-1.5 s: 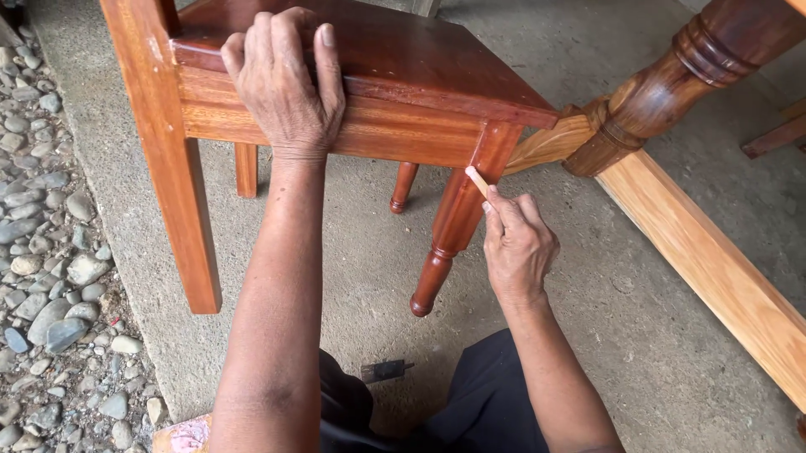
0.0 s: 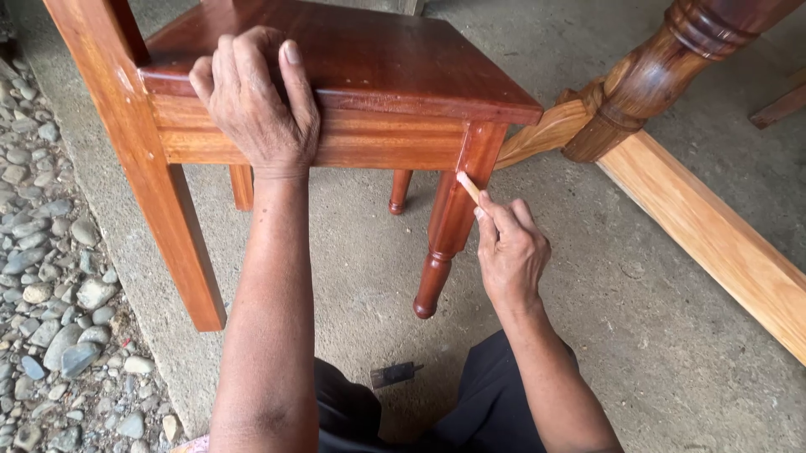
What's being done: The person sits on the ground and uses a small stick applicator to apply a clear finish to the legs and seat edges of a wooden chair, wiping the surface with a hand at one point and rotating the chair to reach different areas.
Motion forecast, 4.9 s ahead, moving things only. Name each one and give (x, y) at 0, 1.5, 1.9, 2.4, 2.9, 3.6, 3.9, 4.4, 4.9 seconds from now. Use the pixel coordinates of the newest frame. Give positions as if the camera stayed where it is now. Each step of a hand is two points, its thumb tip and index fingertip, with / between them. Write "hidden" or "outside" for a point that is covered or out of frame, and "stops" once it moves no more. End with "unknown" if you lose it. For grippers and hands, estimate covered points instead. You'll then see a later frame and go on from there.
reddish-brown wooden chair: (334, 73) (335, 69) (335, 72) (338, 75) (349, 74) (339, 77) (341, 73) (349, 85) (315, 96)
small wooden applicator stick: (471, 190) (472, 182) (470, 168) (489, 205) (487, 174) (509, 37) (511, 42) (513, 54) (508, 51)
left hand: (284, 44)/(275, 41) (283, 46)/(277, 47) (284, 45)/(277, 49) (283, 51)/(277, 50) (287, 55)/(280, 54) (317, 112)/(296, 102) (424, 210)/(411, 202) (430, 195)/(431, 188) (505, 201)/(425, 175)
right hand: (480, 210)/(484, 193) (480, 202)/(483, 185) (479, 185)/(484, 167) (495, 227)/(498, 211) (445, 188)/(498, 173) (491, 47)/(512, 40) (486, 58)/(511, 41) (482, 70)/(513, 48) (479, 72)/(494, 64)

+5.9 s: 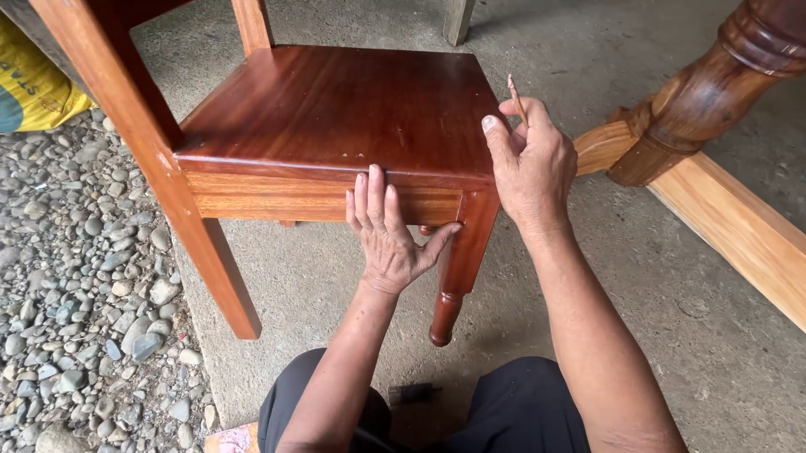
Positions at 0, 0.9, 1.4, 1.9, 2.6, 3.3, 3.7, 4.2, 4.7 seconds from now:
reddish-brown wooden chair: (346, 132) (316, 131) (326, 128) (347, 145) (326, 149) (339, 194) (343, 182) (361, 179) (348, 165)
small wooden applicator stick: (518, 102) (511, 85) (515, 87) (525, 96) (528, 100) (571, 227) (481, 155) (520, 217) (490, 221)
left hand: (453, 226)/(380, 188) (433, 245)/(431, 252) (440, 216)/(437, 231) (430, 220)/(420, 206) (115, 133)/(79, 114) (128, 201)/(65, 185) (138, 197)/(73, 192) (119, 100)/(91, 78) (210, 262)/(110, 249)
right hand: (488, 122)/(502, 115) (482, 106)/(490, 106) (484, 111)/(491, 113) (496, 122)/(499, 121) (504, 125)/(508, 125) (547, 214)/(528, 214) (493, 162)/(481, 161) (503, 209)/(481, 204) (474, 208)/(460, 185)

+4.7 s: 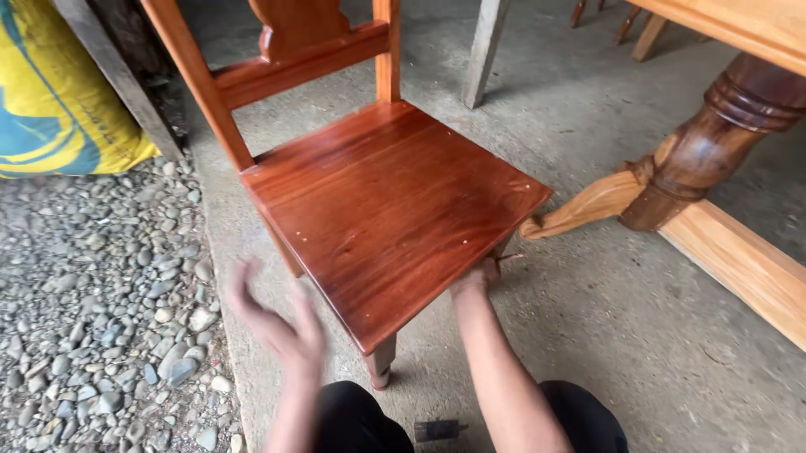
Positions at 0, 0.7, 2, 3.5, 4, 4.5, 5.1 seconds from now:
reddish-brown wooden chair: (384, 208) (350, 204) (313, 236) (341, 214) (306, 236) (327, 239) (332, 249)
small wooden applicator stick: (508, 258) (420, 304) (519, 173) (534, 183) (515, 221) stops
left hand: (303, 271)/(238, 256) (247, 287)/(202, 272) (162, 301)/(136, 284) (424, 372)/(421, 349) (282, 352)/(252, 351) (377, 362)/(365, 325) (244, 360)/(227, 338)
right hand: (493, 246)/(480, 226) (455, 280)/(445, 280) (496, 183)/(521, 167) (505, 190)/(520, 180) (484, 218)/(507, 204) (488, 219)/(517, 202) (497, 221)/(514, 215)

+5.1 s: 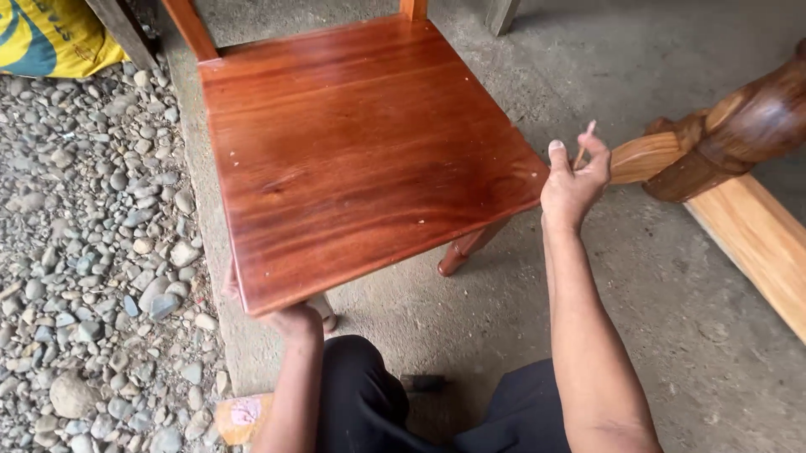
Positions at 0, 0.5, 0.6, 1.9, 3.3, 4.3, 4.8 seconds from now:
reddish-brown wooden chair: (365, 157) (325, 148) (322, 152) (305, 174) (323, 170) stops
small wooden applicator stick: (583, 146) (527, 255) (457, 269) (436, 266) (427, 261) (418, 263) (417, 264)
left hand: (262, 278)/(237, 252) (160, 278)/(176, 243) (172, 278)/(180, 251) (177, 280)/(185, 246) (192, 282)/(181, 261) (183, 281)/(177, 261) (186, 284)/(177, 262)
right hand: (558, 143)/(581, 137) (530, 238)/(516, 235) (474, 269)/(470, 258) (443, 274)/(444, 263) (454, 267)/(429, 259) (449, 271)/(426, 262) (442, 271)/(422, 264)

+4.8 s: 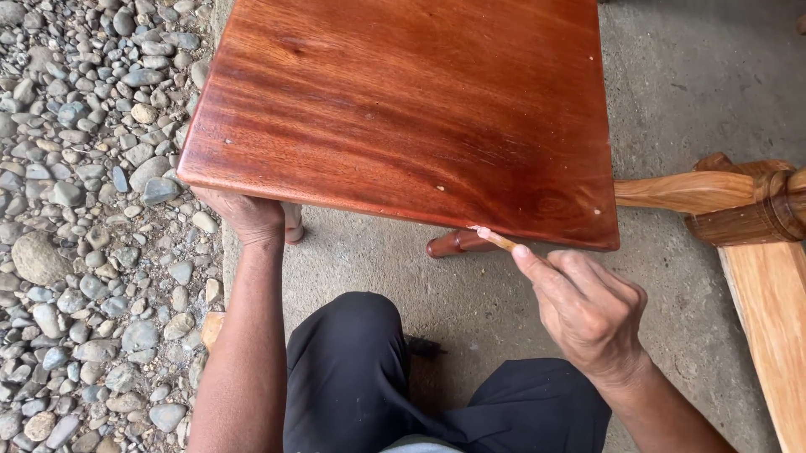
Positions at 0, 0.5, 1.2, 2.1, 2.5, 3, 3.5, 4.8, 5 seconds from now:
small wooden applicator stick: (504, 243) (498, 237) (502, 240) (513, 243) (518, 256) (508, 246) (505, 242) (496, 253) (487, 241)
right hand: (527, 260)/(514, 247) (523, 259)/(517, 243) (510, 261)/(517, 239) (543, 266)/(517, 247) (544, 280)/(528, 256) (530, 271)/(516, 248) (529, 269)/(515, 246) (511, 276)/(512, 249) (504, 269)/(500, 242)

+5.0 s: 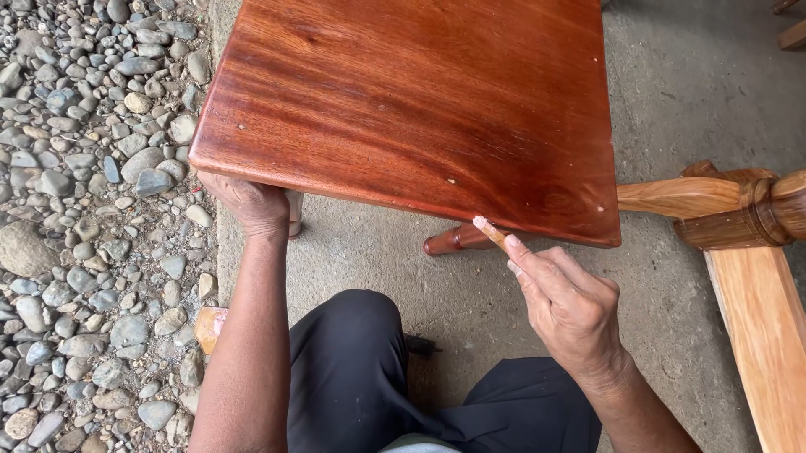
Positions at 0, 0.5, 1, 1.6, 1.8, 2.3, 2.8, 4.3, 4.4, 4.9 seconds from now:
reddish-brown wooden chair: (416, 82) (416, 77) (423, 81) (424, 84) (419, 80) (415, 80) (417, 82) (441, 34) stops
small wooden applicator stick: (497, 237) (507, 254) (503, 235) (506, 243) (506, 241) (506, 236) (514, 237) (612, 278) (609, 277) (574, 262)
left hand: (225, 161)/(216, 131) (222, 157)/(214, 126) (239, 157)/(229, 127) (234, 159)/(229, 128) (233, 157)/(223, 126) (225, 158)/(218, 131) (229, 158)/(219, 129) (455, 199)/(445, 163) (514, 246)/(510, 160) (414, 259)/(398, 255)
right hand: (513, 265)/(512, 237) (530, 287)/(528, 258) (522, 265)/(521, 238) (523, 268)/(520, 237) (528, 269)/(527, 239) (526, 267)/(526, 238) (534, 263)/(531, 235) (600, 300)/(605, 286) (600, 299)/(604, 286) (587, 289)/(599, 254)

